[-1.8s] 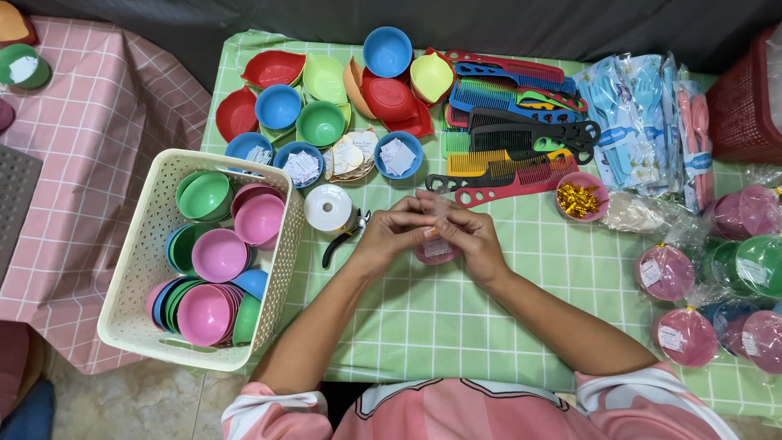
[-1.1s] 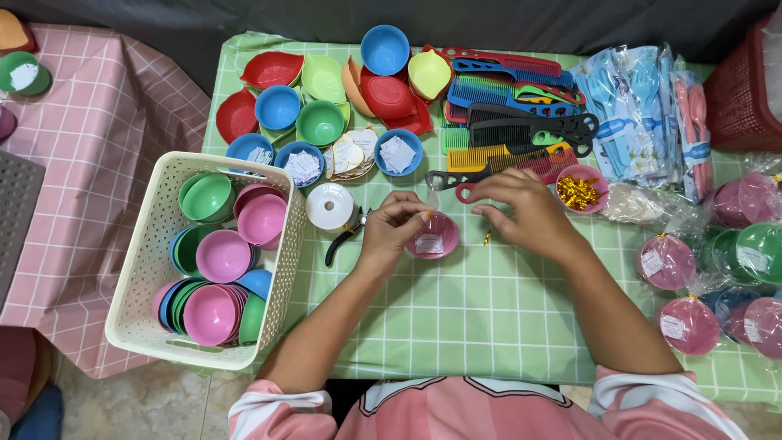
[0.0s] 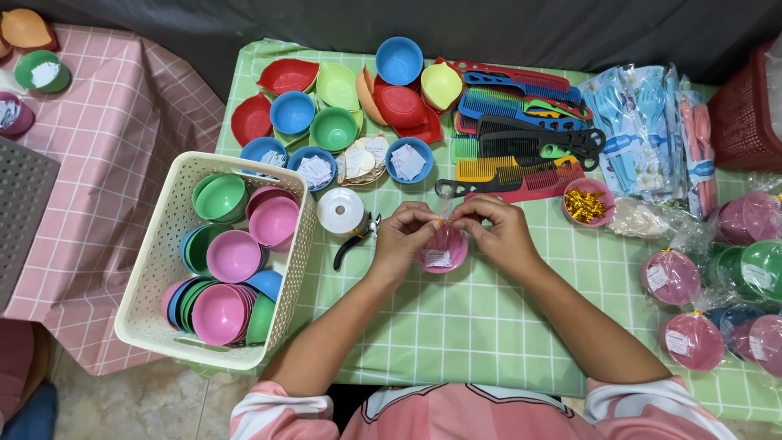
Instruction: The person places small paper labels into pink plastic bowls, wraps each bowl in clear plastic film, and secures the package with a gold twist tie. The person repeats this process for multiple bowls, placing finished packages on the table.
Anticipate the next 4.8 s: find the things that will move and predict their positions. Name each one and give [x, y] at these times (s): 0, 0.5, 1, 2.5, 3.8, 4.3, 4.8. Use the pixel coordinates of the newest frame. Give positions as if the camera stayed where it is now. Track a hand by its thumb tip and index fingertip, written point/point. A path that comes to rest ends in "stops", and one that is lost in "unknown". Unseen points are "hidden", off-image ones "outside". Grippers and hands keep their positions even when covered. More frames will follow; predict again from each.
pink bowl wrapped in clear plastic: [441, 248] [442, 242] [441, 241] [444, 243] [448, 241] [450, 239] [456, 240]
left hand: [439, 227]/[439, 219] [440, 226]/[439, 216] [440, 223]/[439, 213] [441, 219]/[442, 209] [436, 215]/[441, 212] [442, 219]/[451, 212] [447, 226]/[458, 216]

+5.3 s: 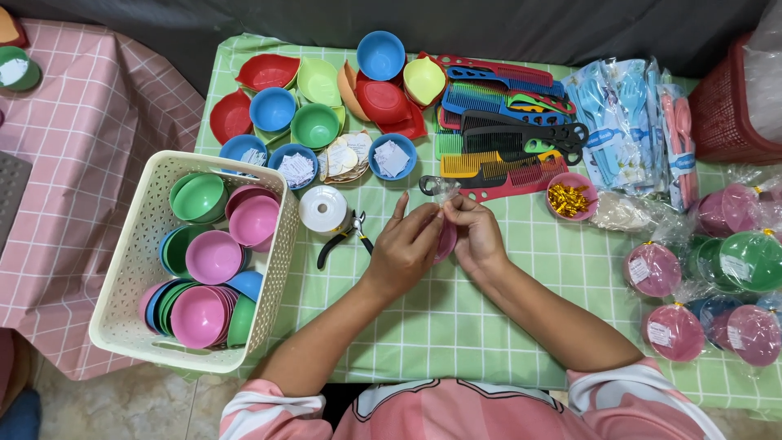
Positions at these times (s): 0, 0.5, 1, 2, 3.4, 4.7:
pink bowl wrapped in clear plastic: [445, 237] [444, 235] [436, 225] [442, 224] [454, 221] [425, 255]
left hand: [440, 223]/[446, 216] [435, 221]/[441, 206] [426, 221]/[426, 197] [420, 215]/[437, 193] [441, 228]/[440, 203] [418, 210]/[420, 209]
right hand: [446, 202]/[449, 209] [441, 197]/[443, 204] [444, 190]/[438, 196] [445, 192]/[447, 193] [455, 186]/[457, 194] [432, 208]/[428, 203]

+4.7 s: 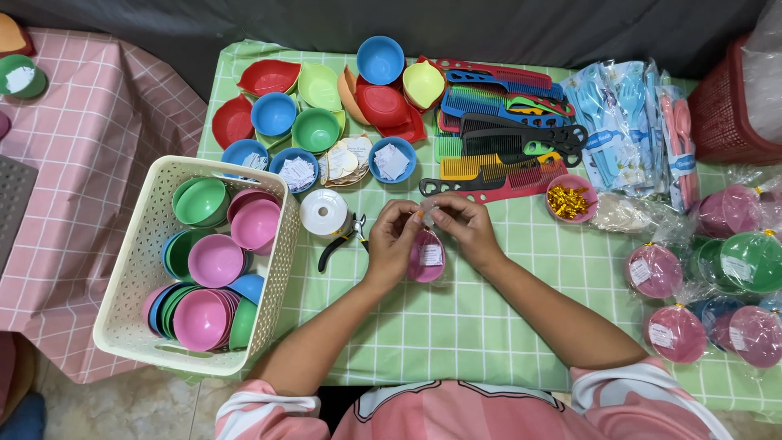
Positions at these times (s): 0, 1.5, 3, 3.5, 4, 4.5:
left hand: [417, 212]/[420, 212] [432, 229]/[420, 210] [434, 236]/[420, 212] [436, 238]/[425, 209] [437, 233]/[419, 207] [427, 225]/[407, 202]
right hand: [432, 211]/[428, 205] [429, 221]/[436, 191] [430, 215]/[433, 193] [432, 211]/[435, 190] [438, 203]/[441, 181] [446, 204]/[444, 182]

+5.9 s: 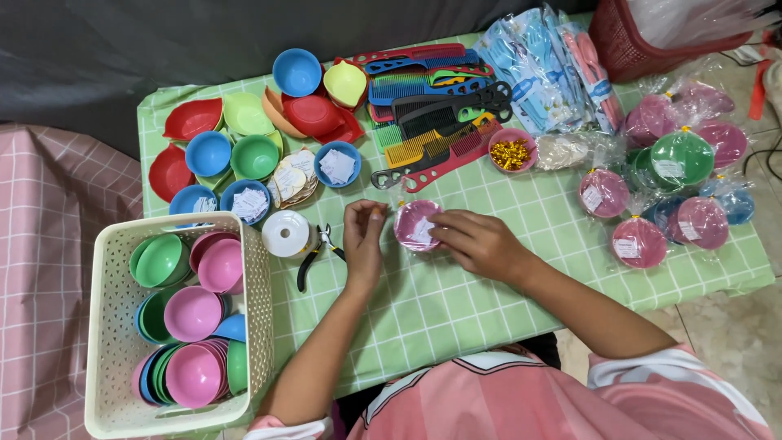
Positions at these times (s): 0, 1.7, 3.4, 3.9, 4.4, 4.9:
pink bowl wrapped in clear plastic: [419, 226] [772, 259] [719, 255] stops
gold twist tie: [401, 204] hidden hidden hidden hidden [742, 231]
left hand: [377, 213]/[374, 204] [410, 230]/[411, 223] [410, 231]/[410, 224] [413, 231]/[412, 225] [409, 228]/[412, 221] [399, 230]/[381, 198]
right hand: [437, 240]/[430, 234] [757, 265]/[773, 271] [725, 23]/[732, 2] unknown

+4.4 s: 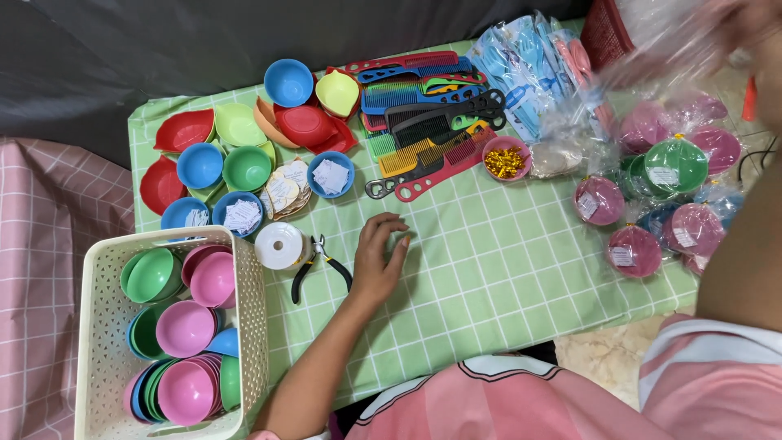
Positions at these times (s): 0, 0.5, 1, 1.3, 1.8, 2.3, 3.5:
clear plastic bag: hidden [405, 258] [404, 265] [434, 258] [402, 266] [389, 252] [413, 242]
pink plastic bowl: [186, 329] [186, 329] [186, 329] [186, 329] [186, 329] [186, 329] [302, 278]
left hand: [403, 238]/[406, 230] [393, 240]/[374, 207] [381, 224]/[377, 215] [387, 226]/[382, 241] [366, 219]/[369, 231] [266, 274]/[274, 268] [274, 289]/[278, 242]

